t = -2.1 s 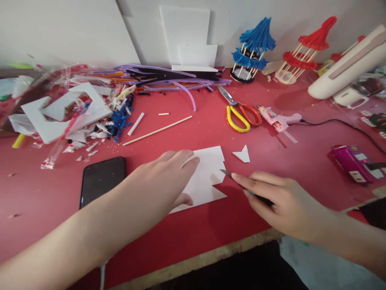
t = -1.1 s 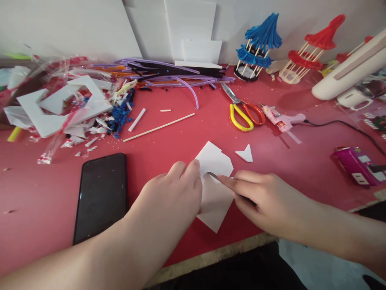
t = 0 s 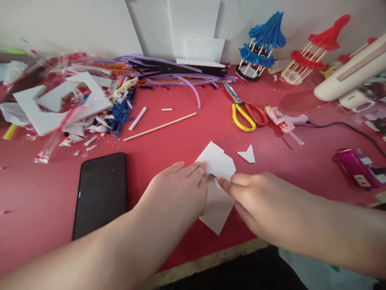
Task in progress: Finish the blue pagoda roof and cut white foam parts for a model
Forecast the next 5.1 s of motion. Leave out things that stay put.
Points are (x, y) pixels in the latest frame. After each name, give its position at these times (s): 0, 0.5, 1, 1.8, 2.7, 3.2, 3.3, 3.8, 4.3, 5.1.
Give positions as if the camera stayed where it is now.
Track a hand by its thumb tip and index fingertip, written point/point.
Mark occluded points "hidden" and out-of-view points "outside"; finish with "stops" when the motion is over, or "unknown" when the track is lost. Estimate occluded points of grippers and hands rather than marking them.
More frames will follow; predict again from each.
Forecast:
green and black utility knife: (215, 178) (222, 183) (299, 180) (259, 193) (254, 193) (251, 194) (249, 194) (215, 175) (214, 175) (223, 182)
notched white foam sheet: (209, 188) (209, 187) (212, 187) (199, 177) (198, 168) stops
left hand: (187, 191)/(205, 178) (192, 187)/(205, 180) (209, 227)/(206, 183) (200, 213)/(211, 195) (204, 211)/(216, 192) (200, 209)/(215, 190) (200, 207)/(217, 187) (201, 204)/(217, 186) (207, 205)/(218, 188) (204, 202)/(216, 193)
right hand: (244, 204)/(223, 197) (252, 204)/(222, 193) (270, 170)/(246, 151) (249, 190)/(228, 176) (245, 190)/(224, 173) (242, 191)/(218, 177) (241, 190)/(217, 177) (245, 195)/(217, 179) (243, 193)/(218, 189) (260, 209)/(234, 202)

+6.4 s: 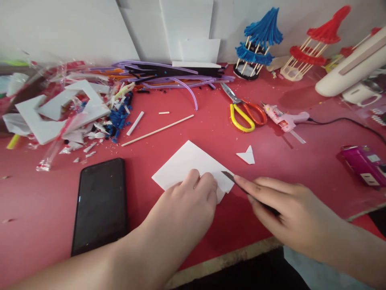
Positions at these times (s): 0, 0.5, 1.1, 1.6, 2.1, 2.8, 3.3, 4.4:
green and black utility knife: (268, 207) (251, 202) (219, 178) (221, 179) (242, 192) (288, 181) (272, 157) (298, 165)
notched white foam sheet: (190, 168) (187, 170) (187, 170) (186, 169) (186, 170) (198, 187) (194, 172) (202, 153)
angular white foam offcut: hidden hidden hidden hidden (237, 186) (255, 147) (251, 130) (249, 144)
left hand: (194, 198)/(210, 190) (198, 196)/(214, 184) (197, 197)/(212, 186) (202, 195)/(214, 185) (197, 194)/(210, 187) (183, 197)/(201, 158) (192, 161)/(186, 151) (185, 153)/(191, 152)
right hand: (256, 198)/(231, 179) (245, 193)/(222, 180) (250, 197)/(226, 188) (255, 201)/(228, 190) (276, 211)/(240, 196) (276, 172)/(261, 158) (261, 155)/(252, 135) (252, 176)/(255, 150)

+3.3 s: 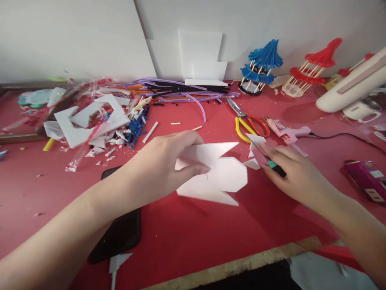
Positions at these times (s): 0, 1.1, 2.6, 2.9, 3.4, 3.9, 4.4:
green and black utility knife: (276, 168) (297, 174) (283, 172) (282, 174) (287, 171) (274, 199) (268, 206)
notched white foam sheet: (205, 177) (214, 161) (212, 196) (210, 200) (209, 195) (210, 199) (213, 202)
white foam octagon: hidden hidden (248, 180) (245, 184) (247, 179) (242, 182) (242, 188)
angular white foam offcut: (256, 141) (255, 154) hidden hidden hidden hidden hidden
left hand: (204, 168)/(198, 158) (199, 160)/(205, 160) (212, 188)/(210, 187) (209, 192)/(208, 192) (206, 183)/(206, 183) (208, 190)/(208, 187) (208, 195)/(208, 192)
right hand: (265, 165)/(257, 146) (257, 183)/(260, 160) (245, 181)/(255, 175) (243, 184)/(251, 179) (245, 184)/(251, 176) (241, 174)/(246, 174) (242, 178)/(240, 188)

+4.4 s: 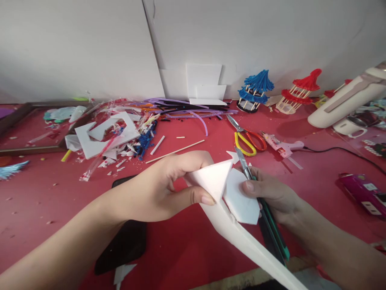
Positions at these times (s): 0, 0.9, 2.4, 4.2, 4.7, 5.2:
green and black utility knife: (265, 213) (264, 218) hidden (269, 210) (263, 179) (293, 165)
notched white foam sheet: (217, 206) (218, 207) (218, 207) (151, 121) stops
white foam octagon: (242, 197) (243, 203) hidden (287, 170) (256, 224) (282, 217)
small white foam fragment: hidden hidden hidden (269, 180) (235, 236) (238, 217)
left hand: (213, 201)/(214, 197) (214, 202)/(216, 202) (217, 199)/(212, 193) (146, 107)/(112, 90) (250, 214)/(234, 233) (240, 207)/(227, 233)
right hand: (242, 186)/(241, 197) (245, 193)/(239, 206) unknown

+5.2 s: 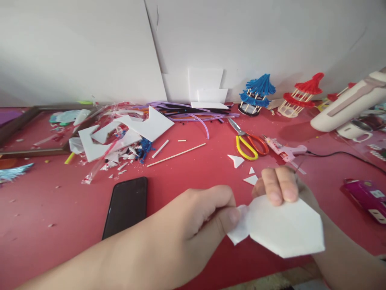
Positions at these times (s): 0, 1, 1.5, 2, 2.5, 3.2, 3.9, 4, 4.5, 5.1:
green and black utility knife: (297, 172) (305, 170) (298, 172) (296, 174) (284, 190) (291, 183) (282, 187) (277, 192) (263, 206) (257, 196)
white foam octagon: (286, 226) (307, 144) (294, 148) (290, 148) (257, 172) (275, 155) (255, 170) (249, 177) (227, 198) (229, 194)
V-shaped white foam scrap: (236, 160) hidden hidden (222, 170) hidden hidden hidden hidden hidden hidden
angular white foam offcut: (251, 180) (251, 180) (235, 175) (220, 171) hidden hidden hidden hidden hidden hidden
left hand: (242, 215)/(228, 242) (267, 196)/(253, 169) (254, 178)/(251, 165) (225, 171)/(222, 162) (144, 128)/(138, 115) (244, 167)/(242, 159) (193, 131)/(190, 124) (165, 124)/(160, 118) (209, 177)/(209, 170) (219, 211)/(224, 208)
right hand: (293, 202)/(276, 204) (312, 145)/(309, 152) (298, 148)/(298, 154) (294, 147)/(295, 157) (263, 166)/(262, 165) (278, 153)/(279, 157) (262, 165)/(262, 164) (254, 171)/(255, 169) (230, 193)/(230, 186) (245, 187)/(228, 166)

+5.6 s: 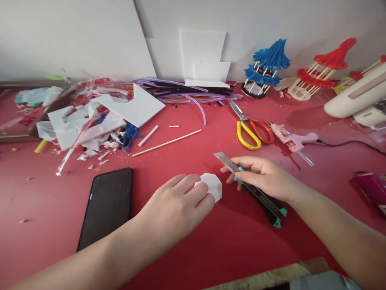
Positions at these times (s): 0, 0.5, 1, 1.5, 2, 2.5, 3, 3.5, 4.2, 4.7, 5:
green and black utility knife: (255, 190) (259, 197) (250, 186) (248, 199) (247, 200) (250, 208) (270, 204) (246, 187) (243, 199) (256, 193) (259, 191)
white foam octagon: (210, 187) (204, 180) (206, 188) (209, 188) (209, 188) (209, 189) (202, 183) (203, 187) (202, 188) stops
left hand: (202, 200)/(204, 204) (195, 215)/(212, 194) (197, 208)/(215, 194) (199, 202)/(216, 192) (201, 201)/(216, 192) (204, 204)/(216, 194) (197, 203)/(211, 198) (193, 205)/(213, 187) (192, 206)/(211, 191) (192, 204)/(201, 176) (183, 198)/(210, 176)
right hand: (233, 175)/(221, 169) (233, 181)/(223, 175) (239, 186)/(223, 172) (240, 196)/(215, 178) (239, 197)/(213, 180) (242, 203)/(216, 189) (258, 202)/(231, 182) (235, 186)/(214, 170) (235, 196)/(214, 178) (233, 174)/(224, 157) (236, 172)/(226, 155)

